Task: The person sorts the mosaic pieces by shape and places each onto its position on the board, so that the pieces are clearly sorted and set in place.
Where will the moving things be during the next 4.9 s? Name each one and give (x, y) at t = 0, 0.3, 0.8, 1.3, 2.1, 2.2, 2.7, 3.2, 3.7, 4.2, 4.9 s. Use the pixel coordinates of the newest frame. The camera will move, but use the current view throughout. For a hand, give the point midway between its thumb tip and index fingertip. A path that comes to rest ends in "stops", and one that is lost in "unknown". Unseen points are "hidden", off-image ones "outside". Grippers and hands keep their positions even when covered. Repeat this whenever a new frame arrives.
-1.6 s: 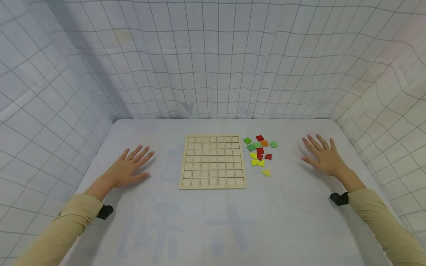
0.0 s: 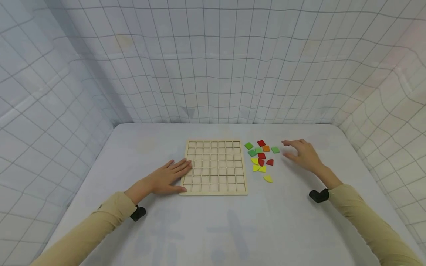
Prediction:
light green square tile: (276, 150) (276, 150) (276, 150) (276, 150) (276, 152) (276, 152) (276, 152) (277, 151) (275, 147) (267, 143) (255, 140)
right hand: (276, 149) (274, 149) (273, 150) (270, 150) (271, 152) (271, 152) (272, 153) (273, 152) (271, 147) (263, 144) (250, 142)

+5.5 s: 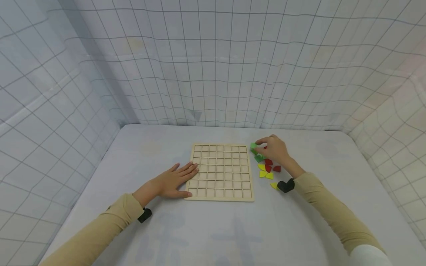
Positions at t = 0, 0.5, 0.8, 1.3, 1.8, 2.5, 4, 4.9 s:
light green square tile: (254, 146) (249, 147) (246, 147) (243, 148) stops
right hand: (248, 147) (243, 148) (241, 148) (238, 149) (237, 149) (237, 149) (257, 144) (268, 151)

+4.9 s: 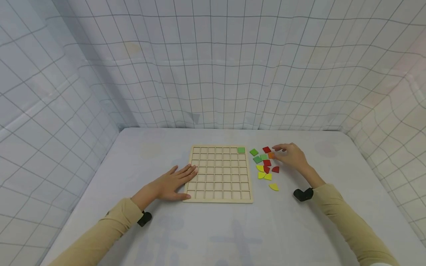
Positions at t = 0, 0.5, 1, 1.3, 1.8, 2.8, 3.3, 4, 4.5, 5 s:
orange square tile: (271, 155) (271, 155) (271, 155) (271, 156) (272, 156) (272, 158) (271, 155) (259, 154) (251, 152) (244, 150)
right hand: (266, 152) (267, 155) (267, 156) (267, 156) (267, 157) (268, 158) (265, 156) (254, 154) (246, 153) (240, 151)

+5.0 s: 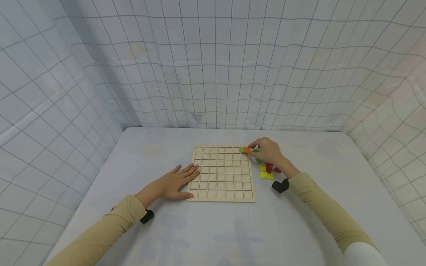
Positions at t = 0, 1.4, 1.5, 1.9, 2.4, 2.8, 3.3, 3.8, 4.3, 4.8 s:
orange square tile: (246, 150) (240, 147) (239, 147) (237, 149) stops
right hand: (242, 151) (235, 147) (234, 148) (232, 149) (231, 150) (231, 150) (230, 150) (233, 149) (240, 147) (246, 148)

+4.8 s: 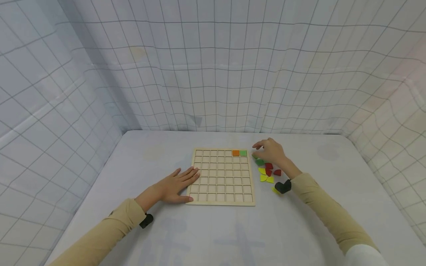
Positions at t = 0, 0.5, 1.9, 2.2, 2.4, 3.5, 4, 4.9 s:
bright green square tile: (255, 155) (255, 155) (255, 155) (255, 155) (255, 155) (250, 149) (244, 149) (235, 150)
right hand: (246, 151) (250, 154) (250, 156) (250, 156) (250, 156) (245, 150) (239, 149) (230, 151)

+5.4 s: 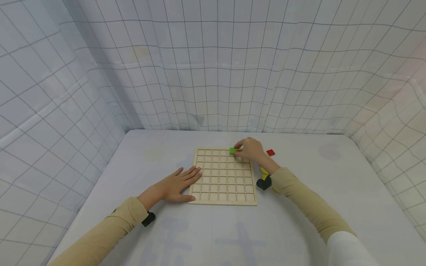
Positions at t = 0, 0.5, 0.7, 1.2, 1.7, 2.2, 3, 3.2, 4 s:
right hand: (227, 151) (226, 152) (226, 152) (225, 153) (227, 151) (231, 151) (248, 149) (253, 149) (264, 152)

